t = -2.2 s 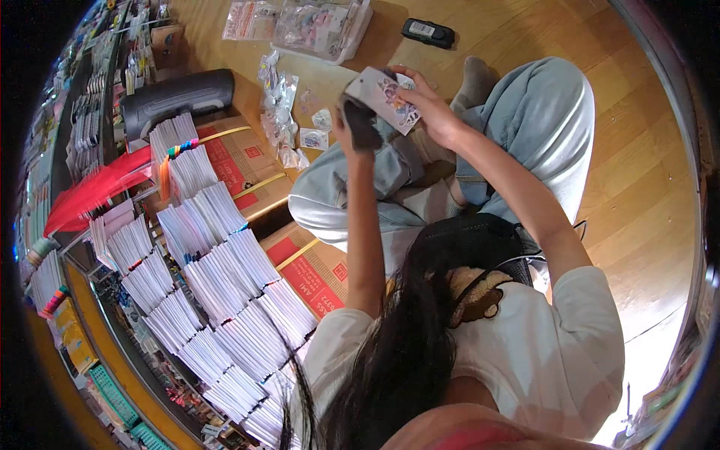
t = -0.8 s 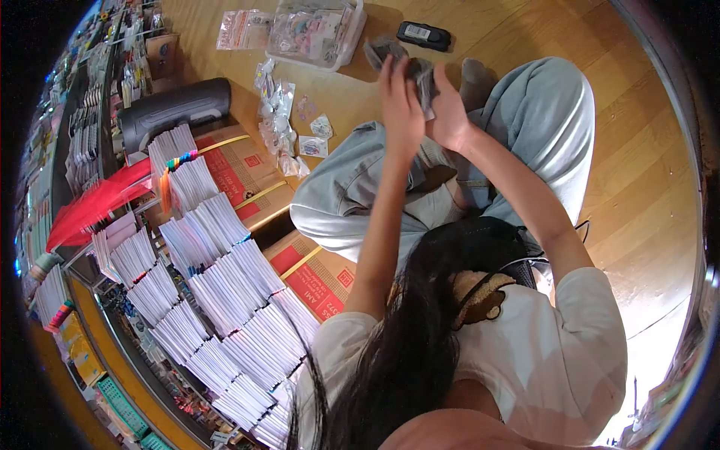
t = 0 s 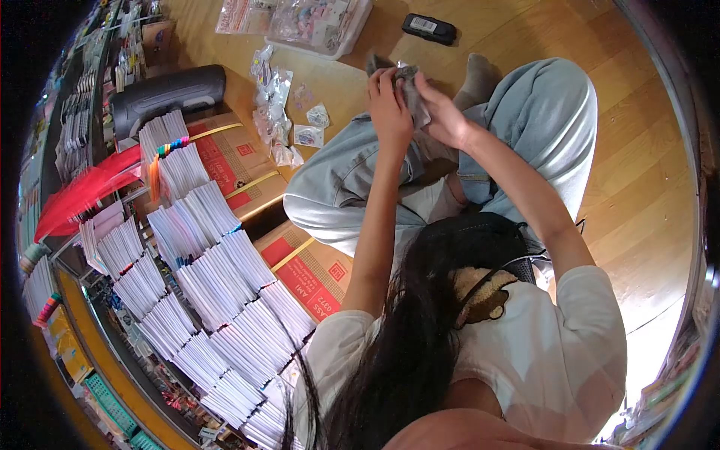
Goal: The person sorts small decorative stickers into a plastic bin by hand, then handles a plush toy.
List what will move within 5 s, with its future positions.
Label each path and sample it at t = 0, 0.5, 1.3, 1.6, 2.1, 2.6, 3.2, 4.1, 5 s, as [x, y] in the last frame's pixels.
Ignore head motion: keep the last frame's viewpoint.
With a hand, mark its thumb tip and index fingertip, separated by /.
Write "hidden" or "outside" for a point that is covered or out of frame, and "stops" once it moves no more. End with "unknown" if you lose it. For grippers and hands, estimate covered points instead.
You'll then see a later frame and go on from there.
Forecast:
gray cleaning cloth: [407, 92] [339, 108] [408, 95] [401, 98] [403, 97] [403, 97] [405, 103] [406, 105] [366, 33]
white card with cartoon sticker: [414, 99] [399, 89] [396, 82] stops
left hand: [402, 86]/[395, 69] [318, 104]/[316, 104] [331, 40]/[325, 35] [323, 35]/[314, 26] [309, 26]/[304, 27] outside [332, 38]/[310, 35] [343, 27]/[308, 25] [328, 29]/[305, 23]
right hand: [425, 69]/[393, 81] [386, 101]/[393, 60] [406, 70]/[401, 74] [401, 73]/[400, 72] [402, 72]/[401, 72] [403, 74]/[401, 75] [401, 79]/[400, 82] [402, 81]/[404, 86] [347, 31]/[336, 10]

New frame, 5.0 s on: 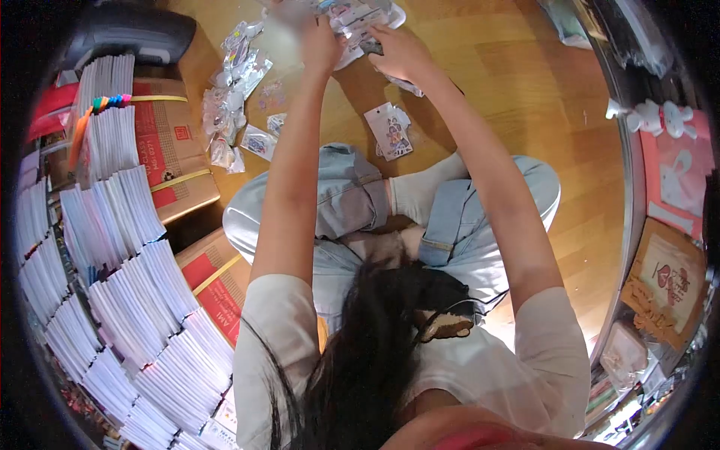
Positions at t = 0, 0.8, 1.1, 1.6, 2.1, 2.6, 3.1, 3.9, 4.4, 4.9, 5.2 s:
gray cleaning cloth: [388, 65] [381, 73] [434, 138] [429, 162] [423, 159] [418, 155] [359, 118] [338, 116] [348, 134] [339, 131] [349, 115]
clear packet with round pink-green sticker: hidden hidden hidden hidden [240, 105] [293, 117] hidden hidden hidden hidden hidden
left hand: [344, 38]/[327, 19] [340, 40]/[319, 20] [343, 46]/[329, 26] [216, 110]/[214, 106] [253, 102]/[242, 94] [278, 124]/[294, 113] [321, 130]/[360, 130] [304, 136]/[344, 124] [307, 126]/[345, 119] [316, 124]/[352, 117] [327, 122]/[351, 118]
right hand: [373, 55]/[372, 26] [363, 57]/[362, 28] [437, 117]/[447, 84] [435, 151]/[437, 133] [430, 149]/[428, 133] [423, 140]/[434, 119] [352, 112]/[357, 94] [333, 125]/[344, 104] [341, 131]/[346, 112] [327, 140]/[336, 115] [328, 108]/[345, 98]

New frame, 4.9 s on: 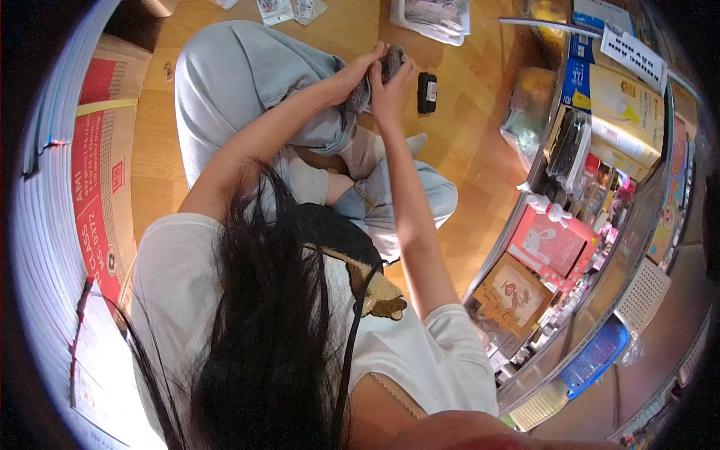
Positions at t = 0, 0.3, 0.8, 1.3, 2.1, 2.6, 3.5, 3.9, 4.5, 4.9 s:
gray cleaning cloth: [388, 65] [384, 58] [382, 60] [443, 63] [393, 60] [378, 65] [397, 69] [382, 79] [397, 136] [386, 129]
clear packet with round pink-green sticker: hidden hidden hidden [404, 73] [378, 79] [379, 82] [381, 87] [391, 67] [378, 84] [371, 96]
left hand: [379, 44]/[393, 64] [382, 50]/[387, 62] [370, 37]/[389, 56] [396, 57]/[407, 65] [375, 46]/[399, 64] [365, 36]/[397, 55] [387, 65]/[403, 73] [381, 53]/[400, 67] [403, 87]/[402, 43] [316, 22]/outside
right hand: [375, 62]/[397, 54] [383, 40]/[393, 46] [370, 60]/[382, 55] [446, 59]/[444, 57] [395, 59]/[403, 36] [386, 80]/[389, 51] [399, 71]/[414, 59] [376, 89]/[394, 73] [396, 135]/[407, 127] [384, 132]/[398, 122]

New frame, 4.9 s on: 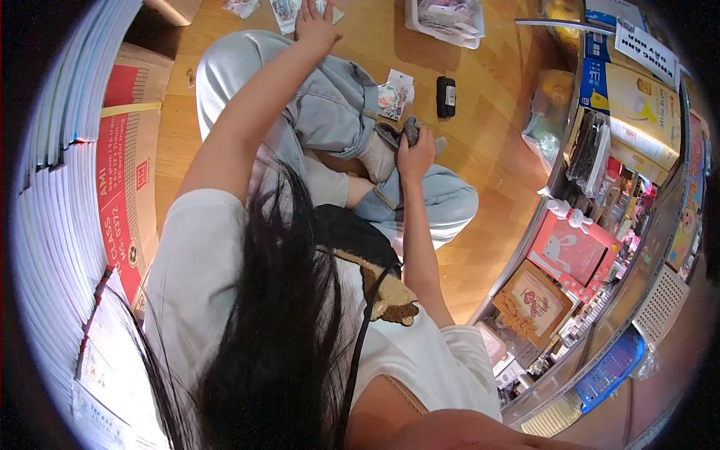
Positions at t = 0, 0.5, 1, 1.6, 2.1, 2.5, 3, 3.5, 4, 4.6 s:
gray cleaning cloth: [405, 133] [414, 131] [378, 83] [391, 73] [394, 73] [388, 73] [395, 77] [400, 76] [397, 66] [413, 89]
small clear sticker packet: [328, 12] [390, 37] [399, 69] hidden hidden hidden hidden hidden hidden [409, 59]
left hand: [332, 28]/outside [376, 26]/[376, 29] [377, 50]/[402, 64] [370, 44]/[400, 60] [377, 52]/[403, 73] [370, 48]/[401, 68] [384, 65]/[404, 84] [389, 67]/[409, 83] [396, 66]/[407, 77] [400, 61]/[399, 51]
right hand: [403, 136]/[417, 126] [413, 134]/[426, 126] [376, 89]/[393, 72] [389, 75]/[405, 63] [392, 80]/[406, 65] [379, 80]/[392, 72] [389, 87]/[405, 76] [395, 87]/[407, 77] [393, 77]/[408, 67] [427, 81]/[426, 73]

